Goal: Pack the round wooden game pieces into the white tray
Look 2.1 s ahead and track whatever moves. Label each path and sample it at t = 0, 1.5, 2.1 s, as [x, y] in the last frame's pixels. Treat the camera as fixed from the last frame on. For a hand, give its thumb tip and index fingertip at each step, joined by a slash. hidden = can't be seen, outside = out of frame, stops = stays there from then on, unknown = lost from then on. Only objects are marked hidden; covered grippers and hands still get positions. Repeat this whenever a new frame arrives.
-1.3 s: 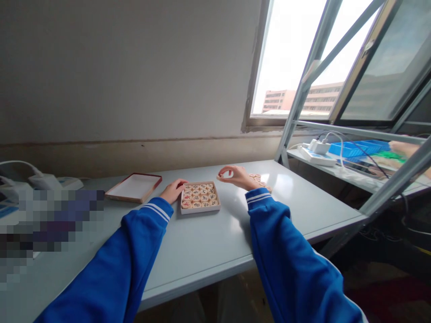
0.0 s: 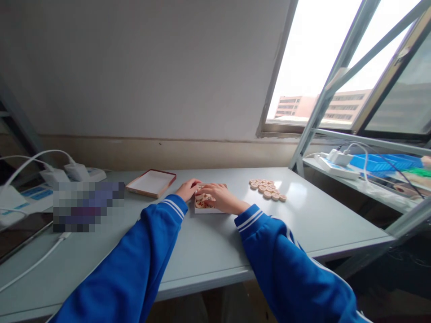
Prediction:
round wooden game piece: hidden [198, 201] [207, 200]
right hand: [204, 201]/[195, 196] [202, 203]/[196, 202] [210, 203]/[209, 197]

